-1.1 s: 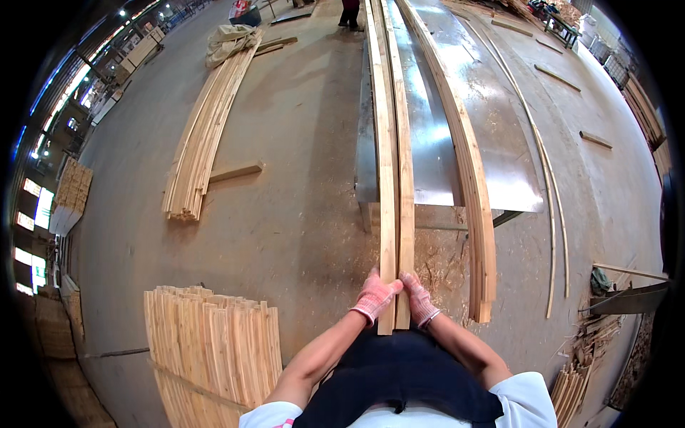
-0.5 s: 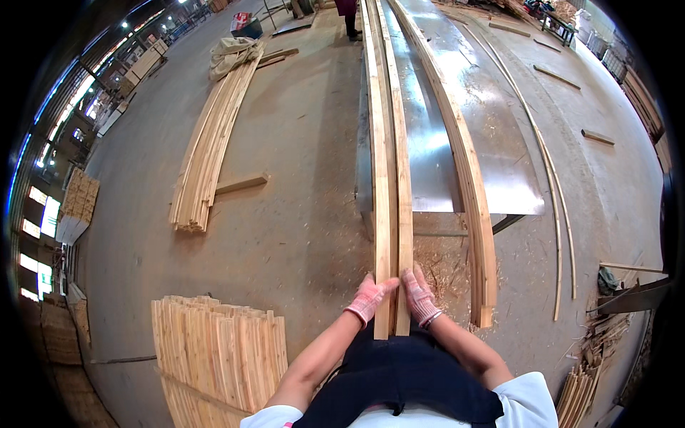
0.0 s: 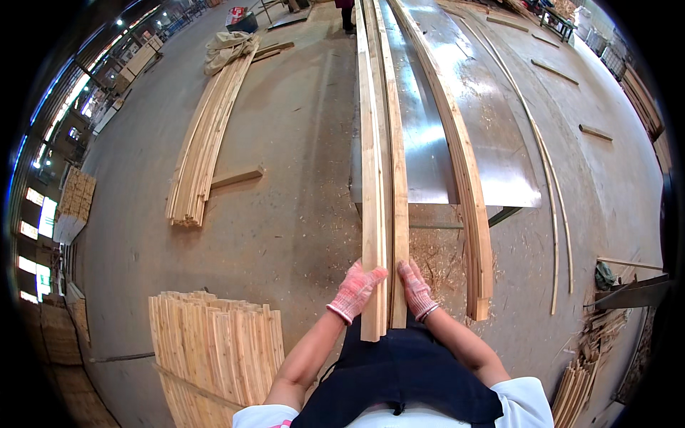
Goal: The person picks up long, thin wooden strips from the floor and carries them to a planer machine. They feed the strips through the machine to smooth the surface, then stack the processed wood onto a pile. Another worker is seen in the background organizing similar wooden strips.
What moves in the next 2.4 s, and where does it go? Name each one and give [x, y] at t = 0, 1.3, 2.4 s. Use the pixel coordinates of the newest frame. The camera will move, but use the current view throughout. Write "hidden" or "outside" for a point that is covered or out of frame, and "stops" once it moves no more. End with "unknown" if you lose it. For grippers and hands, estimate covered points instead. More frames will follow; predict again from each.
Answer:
bundle of long wooden strips: [383, 150] [387, 181] [385, 152]

